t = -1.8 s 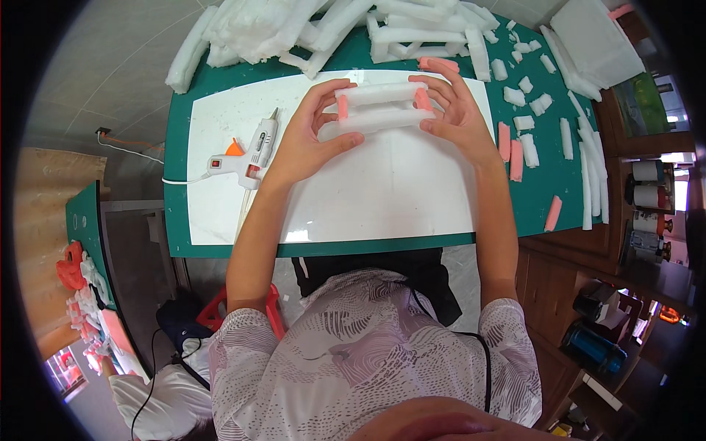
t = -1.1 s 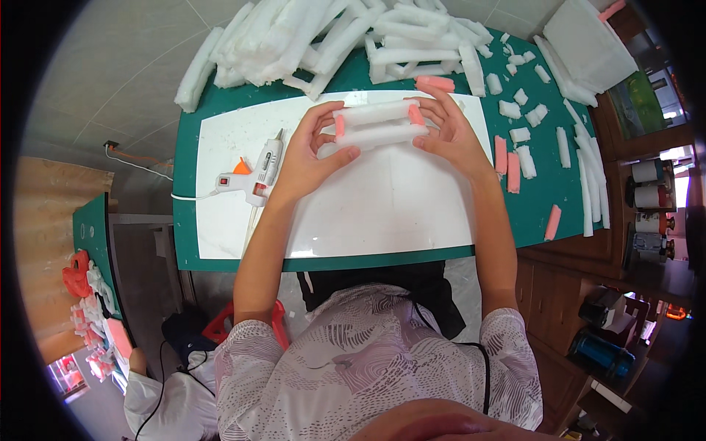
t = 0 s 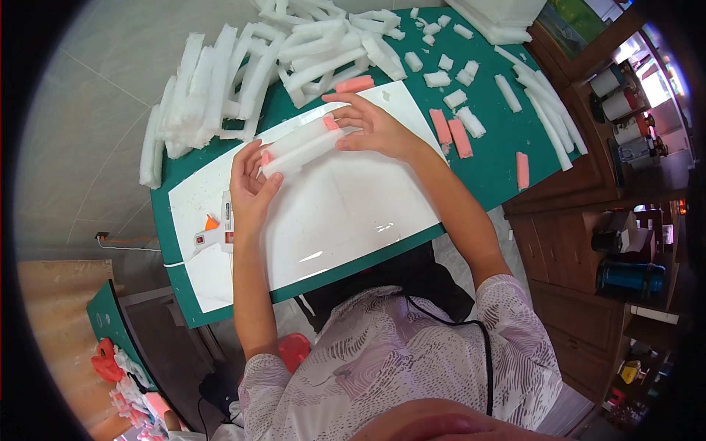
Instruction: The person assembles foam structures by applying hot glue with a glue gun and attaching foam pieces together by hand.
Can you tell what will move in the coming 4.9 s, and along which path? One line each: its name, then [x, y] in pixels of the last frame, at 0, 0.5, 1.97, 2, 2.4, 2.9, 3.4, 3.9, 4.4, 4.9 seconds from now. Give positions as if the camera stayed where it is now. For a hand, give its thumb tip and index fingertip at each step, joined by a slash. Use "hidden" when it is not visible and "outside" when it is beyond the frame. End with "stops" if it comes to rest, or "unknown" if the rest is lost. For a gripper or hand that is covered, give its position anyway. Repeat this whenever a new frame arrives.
white foam frame with pink spacers: [301, 144] [303, 140] [350, 67] [353, 63] [331, 1] [308, 32] stops
left hand: [281, 173]/[255, 138] [278, 172]/[251, 139] [302, 173]/[291, 151] [308, 174]/[300, 154] [318, 176]/[315, 165] [318, 173]/[316, 163] [315, 174]/[313, 165] [316, 176]/[314, 168] [311, 180]/[309, 171] [310, 179]/[308, 171]
right hand: [337, 149]/[322, 99] [338, 144]/[326, 97] [383, 83]/[364, 64] [391, 75]/[372, 58] [349, 11]/outside [301, 107]/[286, 85] [287, 106]/[278, 87] [430, 27]/[420, 16] [487, 101]/[483, 94] [460, 134]/[464, 116]

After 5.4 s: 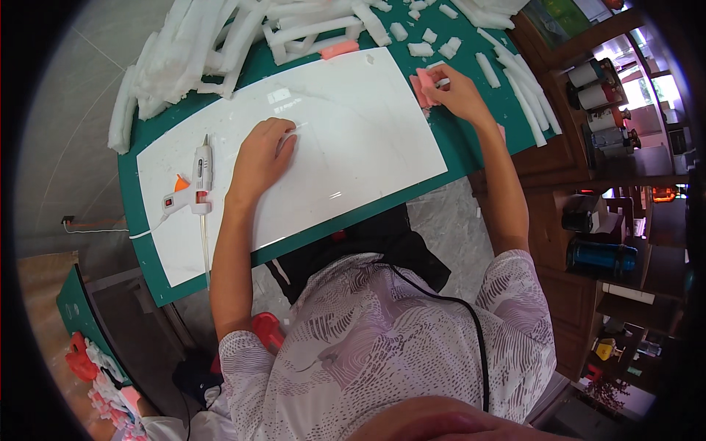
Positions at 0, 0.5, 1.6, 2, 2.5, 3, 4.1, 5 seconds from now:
pair of pink foam strips: [424, 88] [422, 89] [331, 144] [325, 142] [327, 137] [318, 135] [354, 110] [354, 110]
short white foam strip: [453, 92] [453, 92] [453, 92] [453, 92] [453, 92] [453, 92] [453, 90] [458, 48]
left hand: [289, 136]/[289, 127] [292, 137]/[291, 125] [318, 154]/[322, 129] [314, 150]/[316, 129] [316, 145]/[317, 124] [310, 142]/[309, 122] [304, 143]/[300, 108] [302, 142]/[303, 112]
right hand: [425, 88]/[430, 73] [422, 90]/[425, 76] [335, 152]/[324, 127] [350, 146]/[342, 129] [360, 139]/[347, 123] [350, 145]/[337, 123] [448, 98]/[455, 82] [455, 56]/[454, 49]

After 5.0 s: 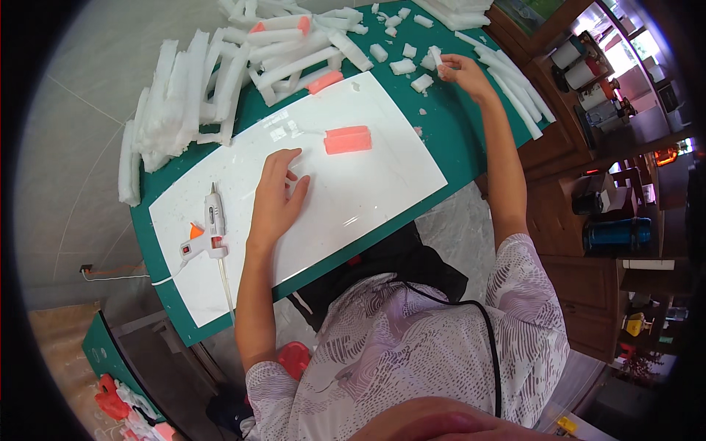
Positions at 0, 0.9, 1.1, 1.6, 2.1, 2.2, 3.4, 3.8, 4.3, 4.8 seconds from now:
pink foam block: [324, 82] [324, 82] [324, 82] [324, 82] [324, 82] [324, 82] [324, 82] [321, 82] [299, 151] [287, 161]
short white foam strip: [437, 57] [441, 62] [443, 79] hidden hidden hidden [447, 82] stops
left hand: [302, 179]/[299, 151] [305, 179]/[299, 153] [305, 180]/[301, 153] [305, 179]/[299, 154] [305, 179]/[301, 155] [305, 179]/[300, 155] [303, 178]/[299, 156] [301, 176]/[296, 153] [295, 167]/[278, 133] [285, 163]/[272, 135]
right hand: [436, 65]/[434, 58] [446, 68]/[440, 56] [445, 80]/[432, 64] [424, 82]/[415, 73] [420, 86]/[410, 76] [418, 84]/[409, 75] [332, 82]/[322, 74] [330, 86]/[326, 75] [314, 154]/[302, 152] [299, 151]/[296, 167]

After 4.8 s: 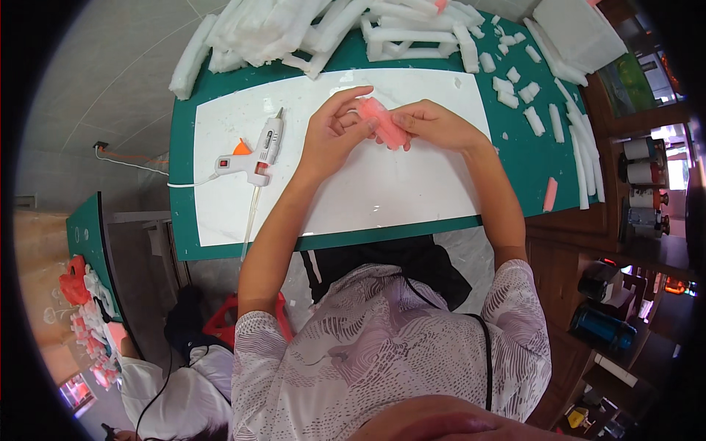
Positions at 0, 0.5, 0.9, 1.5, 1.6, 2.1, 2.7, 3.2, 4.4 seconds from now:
pink foam block: [382, 122] [388, 123] [380, 118] [378, 111] [375, 112] [393, 105] [385, 109] stops
white hot glue gun: [260, 155] [260, 155] [260, 155] [260, 155] [260, 155] [260, 155] [257, 153] [258, 135] [319, 146]
left hand: [373, 122]/[370, 90] [372, 122]/[371, 93] [366, 120]/[356, 84] [362, 119]/[359, 102] [360, 121]/[357, 102] [242, 153]/[246, 126] [231, 170]/[235, 141] [258, 171]/[263, 136] [312, 168]/[312, 146]
right hand: [390, 118]/[376, 131] [388, 119]/[374, 127] [382, 120]/[368, 118] [372, 122]/[367, 109] [369, 125]/[364, 110] [389, 115]/[391, 101] [383, 118]/[386, 104] [381, 121]/[382, 104] [378, 122]/[382, 104]

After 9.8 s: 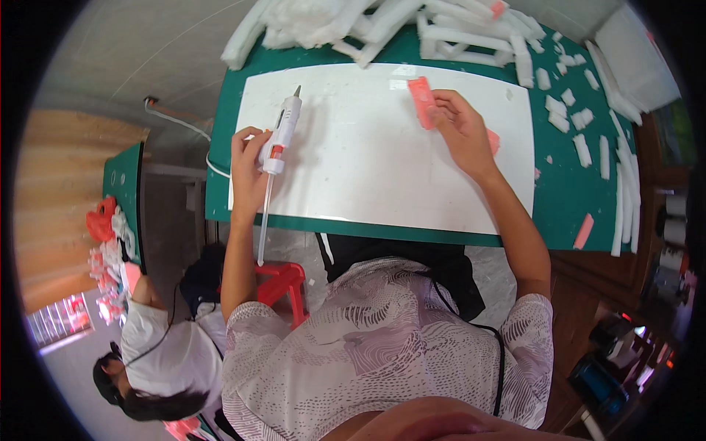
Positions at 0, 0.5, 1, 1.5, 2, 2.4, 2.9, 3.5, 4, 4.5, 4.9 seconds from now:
pink foam block: [422, 103] [421, 109] [413, 113] [417, 112] [418, 115] [419, 116] [418, 115] [416, 116] [415, 116] [420, 113] [431, 109]
white hot glue gun: [281, 135] [264, 149] [325, 143] [335, 139] [336, 141] [334, 143] [336, 147] [338, 148] [337, 148] [322, 146] [277, 152]
left hand: [276, 152]/[269, 131] [264, 167]/[262, 149] [327, 163]/[328, 145] [335, 163]/[340, 136] [336, 164]/[342, 147] [336, 167]/[337, 156] [336, 167]/[340, 145] [337, 168]/[337, 161] [336, 169]/[334, 163] [321, 169]/[325, 147] [276, 167]/[270, 146]
right hand: [427, 110]/[425, 97] [424, 112]/[416, 102] [422, 115]/[411, 102] [426, 109]/[410, 101] [422, 114]/[408, 104] [422, 115]/[408, 104] [423, 113]/[409, 103] [421, 116]/[408, 104] [422, 116]/[408, 106] [427, 111]/[411, 104] [441, 107]/[424, 99]

